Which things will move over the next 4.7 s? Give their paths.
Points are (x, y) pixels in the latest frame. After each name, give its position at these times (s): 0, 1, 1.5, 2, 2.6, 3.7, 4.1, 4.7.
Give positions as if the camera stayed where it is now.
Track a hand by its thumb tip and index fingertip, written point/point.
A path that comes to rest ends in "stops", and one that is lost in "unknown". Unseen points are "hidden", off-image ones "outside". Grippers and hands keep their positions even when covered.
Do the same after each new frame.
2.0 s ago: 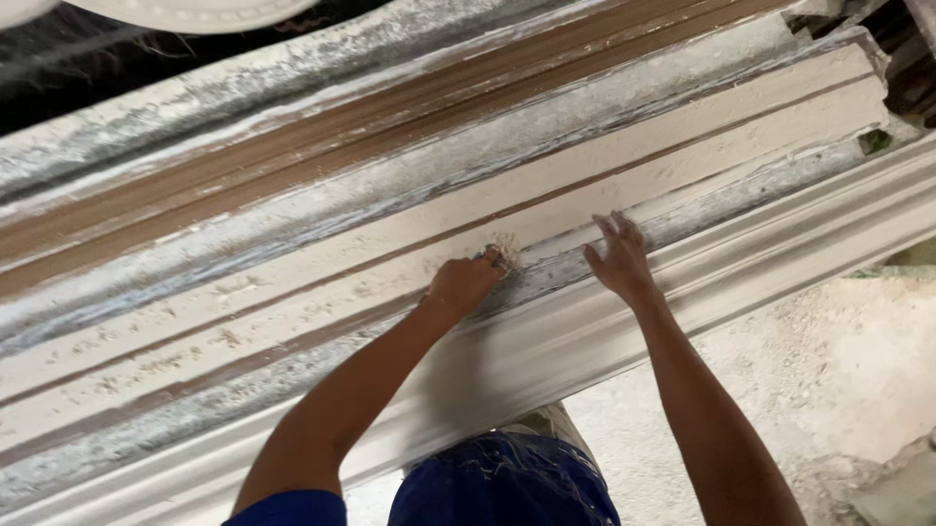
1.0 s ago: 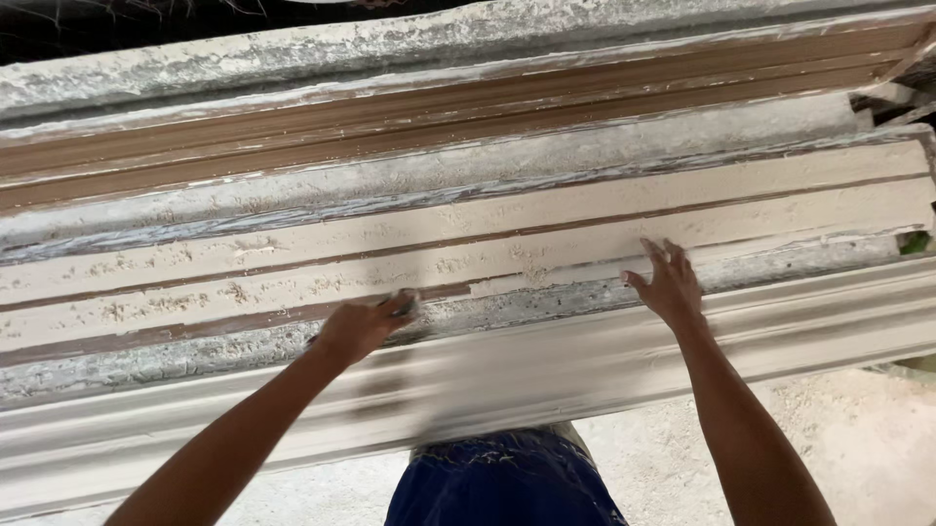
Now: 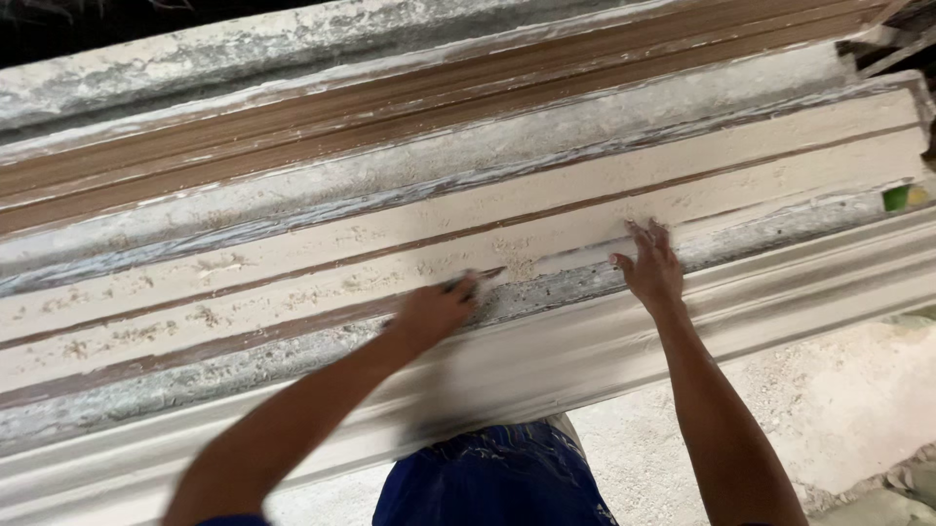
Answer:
metal putty knife with dark handle: (456, 288) (478, 299) (301, 359) (481, 290) (412, 302) (544, 282) (607, 254) (500, 293)
left hand: (454, 307)/(471, 296) (476, 319)/(497, 308) (309, 364)/(314, 349) (478, 308)/(480, 299) (400, 324)/(441, 319) (552, 296)/(565, 280) (600, 283)/(619, 275) (517, 315)/(525, 283)
right hand: (613, 254)/(631, 220) (617, 257)/(636, 222) (611, 253)/(631, 219) (608, 255)/(629, 221) (611, 261)/(629, 226) (723, 232)/(734, 211) (708, 240)/(718, 203) (705, 237)/(717, 198)

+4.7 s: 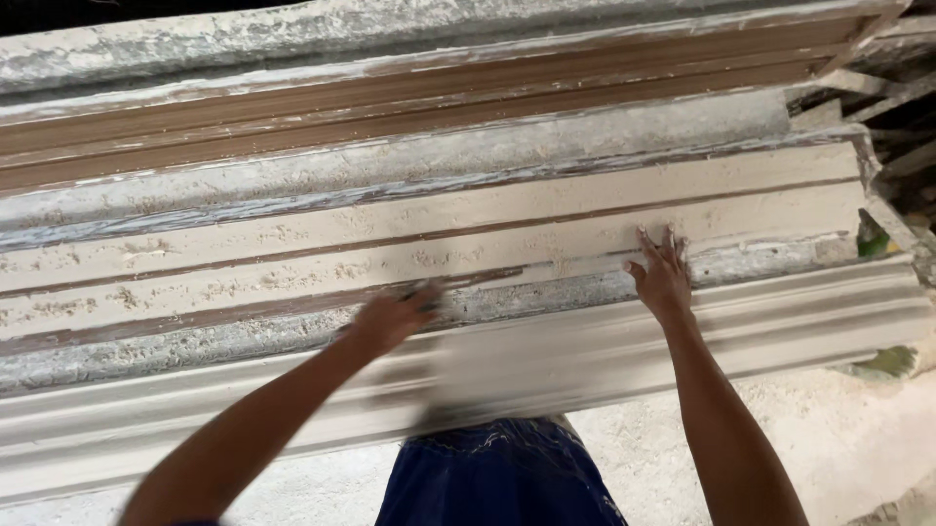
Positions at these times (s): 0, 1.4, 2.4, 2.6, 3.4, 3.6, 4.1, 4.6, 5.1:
metal putty knife with dark handle: (412, 298) (343, 330) (463, 295) (483, 288) (510, 282) (472, 295) (504, 291) (551, 277) (564, 265)
left hand: (426, 322)/(439, 292) (355, 340)/(356, 333) (445, 303)/(488, 303) (473, 303)/(513, 294) (499, 297)/(526, 291) (460, 313)/(495, 304) (499, 305)/(529, 299) (546, 293)/(571, 286) (550, 286)/(567, 267)
right hand: (623, 265)/(638, 229) (615, 268)/(631, 232) (627, 270)/(643, 237) (630, 272)/(646, 238) (677, 266)/(704, 229) (677, 265)/(705, 229) (680, 264)/(710, 226) (673, 265)/(700, 228) (671, 258)/(701, 224)

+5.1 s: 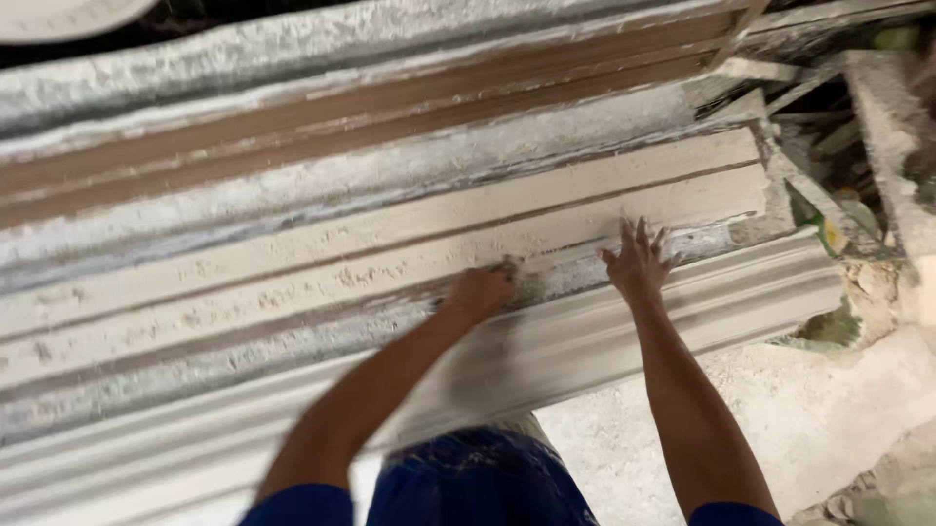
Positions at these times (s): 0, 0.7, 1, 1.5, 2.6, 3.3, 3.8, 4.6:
metal putty knife with dark handle: (497, 275) (456, 298) (564, 286) (414, 331) (477, 328) (434, 332) (473, 301) (387, 340)
left hand: (486, 296)/(501, 276) (453, 315)/(452, 313) (552, 295)/(560, 288) (394, 352)/(429, 335) (473, 343)/(495, 332) (430, 343)/(462, 332) (475, 320)/(485, 307) (387, 360)/(404, 347)
right hand: (597, 258)/(621, 224) (598, 283)/(601, 275) (614, 285)/(613, 278) (630, 276)/(668, 236) (631, 288)/(657, 244) (635, 275)/(663, 234) (639, 265)/(651, 240) (552, 311)/(553, 315)

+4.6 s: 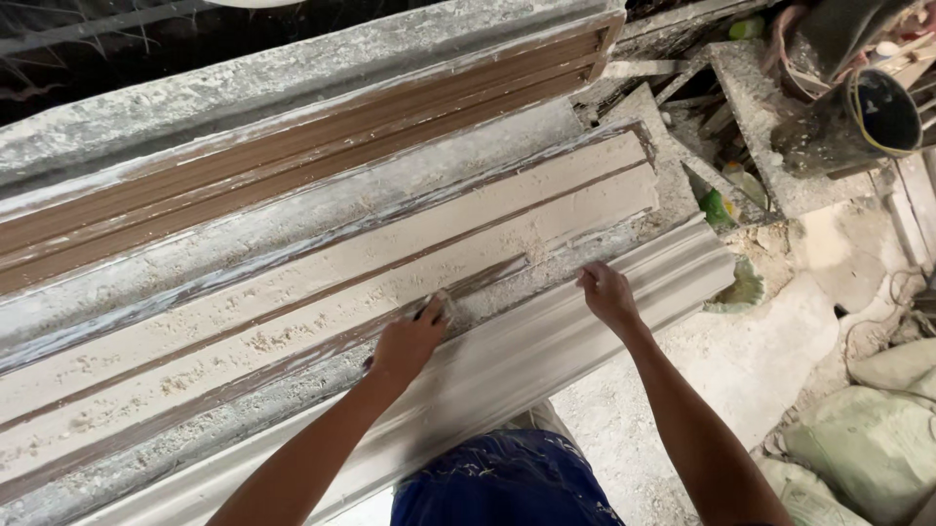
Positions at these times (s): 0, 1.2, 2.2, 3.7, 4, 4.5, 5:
metal putty knife with dark handle: (423, 314) (572, 268) (568, 284) (659, 241) (650, 235) (569, 265) (564, 290)
left hand: (425, 334)/(441, 320) (574, 283)/(592, 270) (572, 304)/(589, 286) (664, 255)/(664, 252) (663, 247)/(659, 242) (562, 295)/(583, 274) (568, 309)/(576, 298)
right hand: (581, 269)/(580, 274) (674, 243)/(697, 225) (670, 246)/(683, 231) (718, 236)/(703, 237) (720, 239)/(704, 234) (720, 245)/(713, 237) (707, 245)/(697, 240)

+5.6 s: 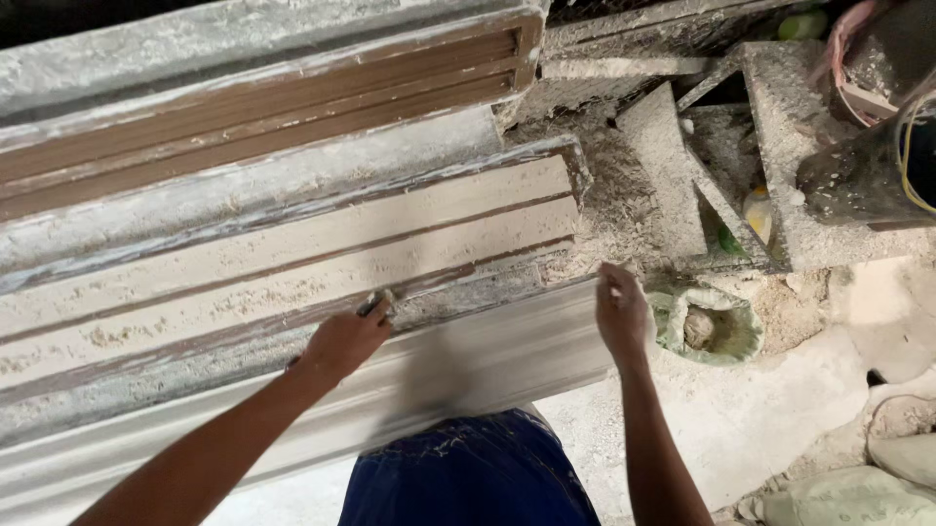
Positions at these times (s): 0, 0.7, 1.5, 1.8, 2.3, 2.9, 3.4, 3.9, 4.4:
metal putty knife with dark handle: (367, 308) (397, 299) (496, 256) (466, 263) (503, 238) (504, 239) (555, 238) (558, 285) (565, 308)
left hand: (361, 336)/(376, 326) (397, 325)/(413, 317) (499, 276)/(503, 270) (474, 293)/(480, 283) (494, 258)/(493, 258) (516, 260)/(514, 260) (568, 235)/(570, 224) (564, 308)/(559, 271) (462, 237)/(457, 208)
right hand: (603, 279)/(599, 269) (552, 277)/(559, 256) (571, 283)/(571, 264) (623, 324)/(623, 308) (582, 334)/(579, 320) (594, 378)/(593, 363) (597, 397)/(595, 383) (550, 321)/(551, 297) (566, 313)/(564, 307)

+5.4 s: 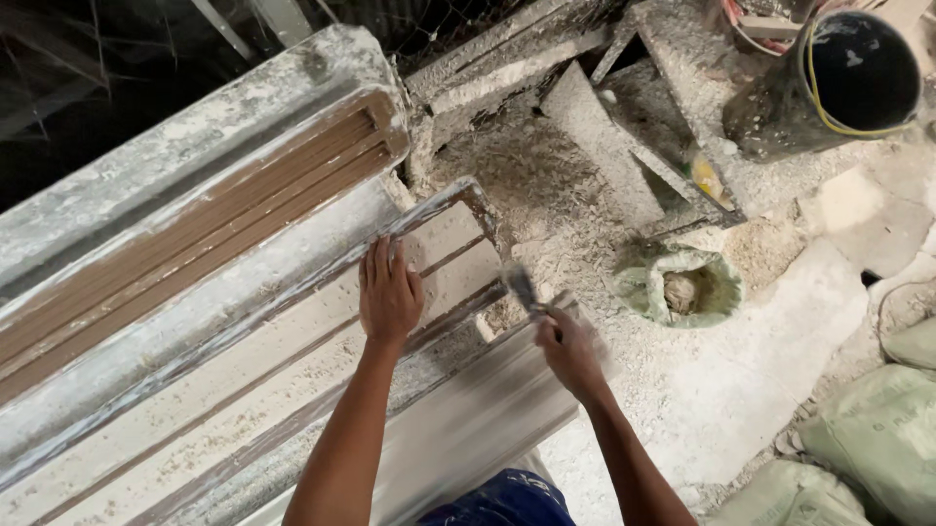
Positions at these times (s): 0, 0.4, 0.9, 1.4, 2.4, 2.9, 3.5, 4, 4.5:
metal putty knife with dark handle: (534, 308) (527, 293) (569, 295) outside outside outside outside outside outside
left hand: (406, 270)/(396, 243) (400, 273)/(387, 246) (402, 277)/(399, 255) outside outside outside outside outside outside
right hand: (545, 320)/(542, 308) (533, 296)/(525, 296) (552, 322)/(561, 320) outside outside outside outside outside outside

